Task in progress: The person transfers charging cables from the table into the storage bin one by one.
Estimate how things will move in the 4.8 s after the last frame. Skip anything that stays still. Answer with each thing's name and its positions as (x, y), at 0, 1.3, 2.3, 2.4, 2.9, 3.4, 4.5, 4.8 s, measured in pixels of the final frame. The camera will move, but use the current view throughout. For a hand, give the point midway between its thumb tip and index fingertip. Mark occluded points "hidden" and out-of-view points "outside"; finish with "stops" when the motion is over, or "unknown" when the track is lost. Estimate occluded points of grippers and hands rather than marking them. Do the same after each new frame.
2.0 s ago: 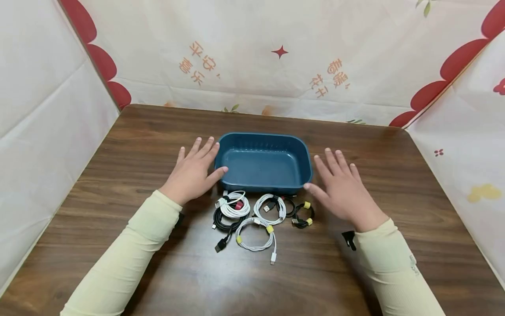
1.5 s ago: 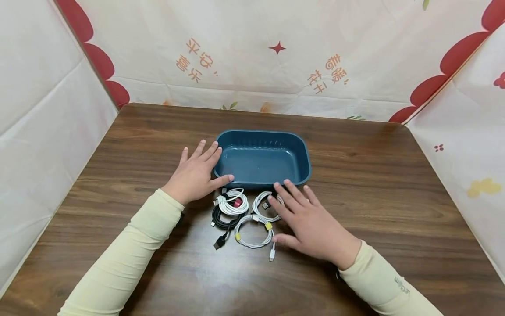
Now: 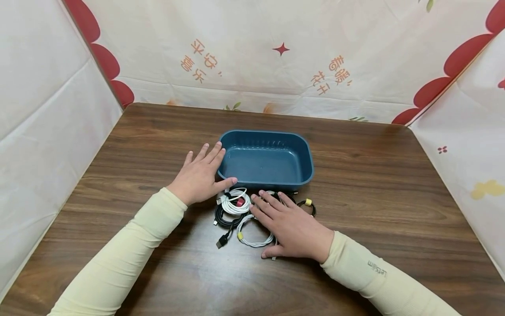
white coiled cable with yellow ties: (256, 231) (258, 231) (266, 210) (266, 210) (267, 207) (264, 184) (253, 157) (250, 151)
right hand: (263, 230) (264, 230) (272, 208) (272, 208) (272, 205) (272, 184) unknown

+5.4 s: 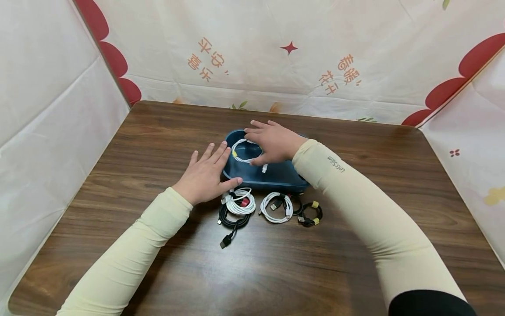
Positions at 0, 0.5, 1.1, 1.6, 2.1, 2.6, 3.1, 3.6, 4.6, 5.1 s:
right hand: (255, 150) (252, 150) (251, 149) (251, 149) (250, 145) (258, 142) (269, 160) (285, 189) (285, 208) (284, 213)

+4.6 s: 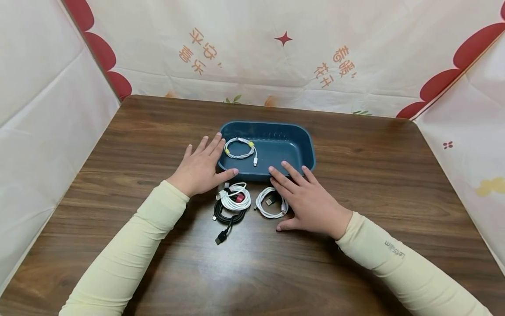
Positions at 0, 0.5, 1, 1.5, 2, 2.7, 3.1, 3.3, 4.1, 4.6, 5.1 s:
white coiled cable with dark tie: (272, 203) (273, 207) (274, 208) (274, 205) (273, 199) (275, 178) (275, 166) (277, 162) (266, 149) (263, 142) (264, 138)
right hand: (281, 203) (280, 208) (280, 209) (280, 204) (280, 198) (283, 178) (283, 167) (284, 164) (273, 150) (271, 143) (272, 139)

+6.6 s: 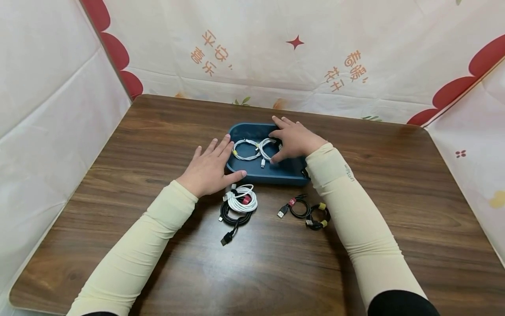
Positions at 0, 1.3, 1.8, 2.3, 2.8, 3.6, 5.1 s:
thick white coiled cable: (242, 199) (242, 199) (242, 199) (242, 199) (242, 199) (243, 200) (254, 205)
right hand: (278, 148) (273, 156) (272, 178) (260, 197) (253, 198) (254, 202) (265, 205)

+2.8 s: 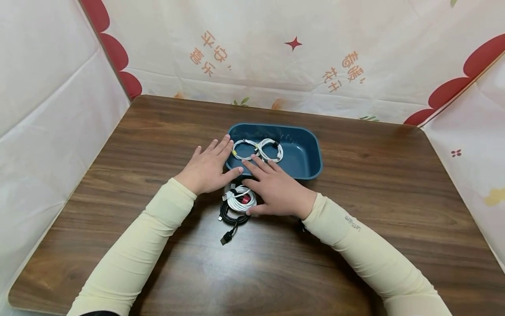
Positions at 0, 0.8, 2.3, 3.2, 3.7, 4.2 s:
thick white coiled cable: (241, 198) (243, 200) (253, 205) (255, 206) (259, 203) (261, 199)
right hand: (252, 197) (253, 201) (265, 204) (261, 206) (264, 203) (267, 197)

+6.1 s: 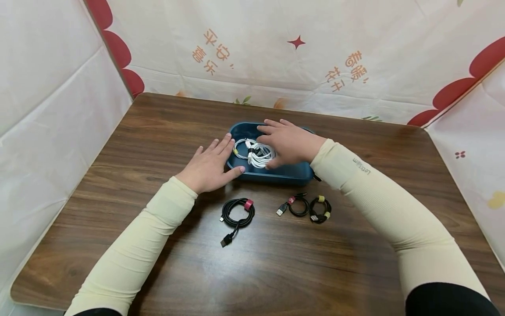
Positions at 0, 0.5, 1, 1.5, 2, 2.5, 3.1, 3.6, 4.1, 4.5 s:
thick white coiled cable: (261, 155) (251, 161) stops
right hand: (269, 155) (258, 160) (255, 163) (254, 159) (286, 146) (319, 153) (319, 159) stops

